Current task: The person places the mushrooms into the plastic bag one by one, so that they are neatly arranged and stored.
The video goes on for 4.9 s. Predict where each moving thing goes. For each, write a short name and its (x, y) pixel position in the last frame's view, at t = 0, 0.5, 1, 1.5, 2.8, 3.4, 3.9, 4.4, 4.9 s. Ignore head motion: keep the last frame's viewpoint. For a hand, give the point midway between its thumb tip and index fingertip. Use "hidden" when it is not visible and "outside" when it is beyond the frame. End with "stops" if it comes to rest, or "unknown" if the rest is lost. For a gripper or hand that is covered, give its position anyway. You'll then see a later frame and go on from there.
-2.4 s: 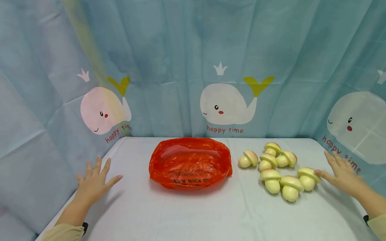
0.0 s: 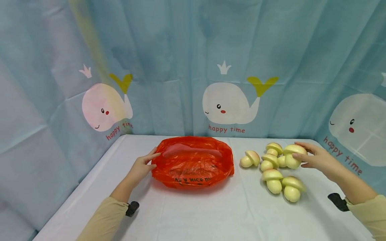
pale yellow toy mushroom: (294, 156) (263, 145) (238, 140) (216, 138) (182, 154) (176, 156) (177, 156) (173, 156) (173, 156)
right hand: (292, 149) (261, 139) (234, 134) (211, 132) (179, 155) (172, 156) (175, 157) (171, 157) (181, 152)

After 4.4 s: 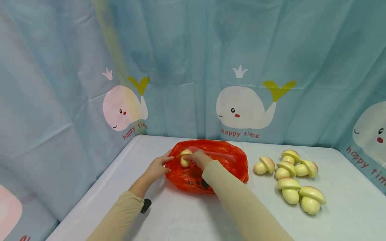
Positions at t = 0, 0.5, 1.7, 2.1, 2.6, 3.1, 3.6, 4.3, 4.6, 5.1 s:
right hand: (184, 159) (194, 154) (252, 139) (270, 140) (291, 142) (308, 146) (314, 156) (308, 163) (309, 163) (311, 161)

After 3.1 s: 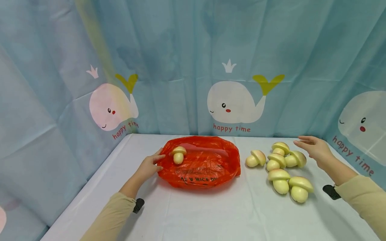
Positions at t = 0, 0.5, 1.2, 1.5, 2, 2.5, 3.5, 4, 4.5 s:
pale yellow toy mushroom: (296, 159) (296, 159) (295, 159) (295, 159) (298, 156) (295, 150) (276, 134) (265, 132) (252, 129)
right hand: (297, 138) (302, 147) (297, 155) (298, 155) (300, 152) (295, 144) (275, 130) (262, 126) (249, 124)

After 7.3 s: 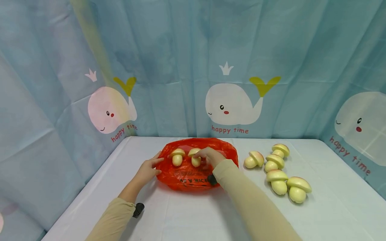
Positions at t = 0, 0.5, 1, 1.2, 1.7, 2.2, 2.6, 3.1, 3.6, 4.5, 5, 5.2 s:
right hand: (194, 158) (192, 156) (192, 157) (192, 157) (192, 157) (196, 155) (207, 148) (226, 141) (250, 132) (281, 147) (290, 160) (293, 167)

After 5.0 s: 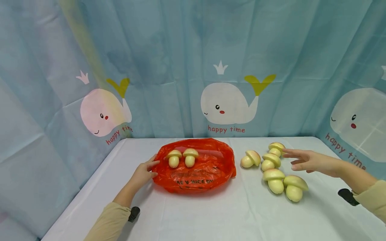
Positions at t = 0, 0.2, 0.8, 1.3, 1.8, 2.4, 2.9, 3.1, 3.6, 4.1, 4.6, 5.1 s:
pale yellow toy mushroom: (295, 188) (295, 188) (295, 188) (294, 187) (295, 187) (299, 184) (297, 164) (295, 158) (282, 147) (265, 138) (251, 134) (233, 130)
right hand: (286, 159) (289, 166) (290, 179) (290, 181) (290, 182) (294, 180) (291, 156) (291, 153) (277, 140) (261, 136) (246, 131) (230, 129)

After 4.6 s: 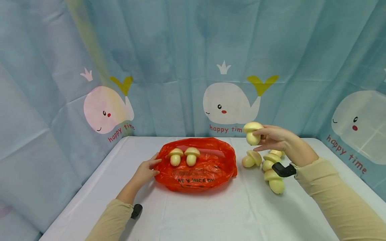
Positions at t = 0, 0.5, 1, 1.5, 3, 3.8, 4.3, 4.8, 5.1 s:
pale yellow toy mushroom: (253, 133) (236, 130) (213, 133) (208, 147) (209, 157) stops
right hand: (248, 131) (232, 128) (211, 134) (205, 148) (208, 159) (231, 146) (254, 147) (267, 161) (269, 170)

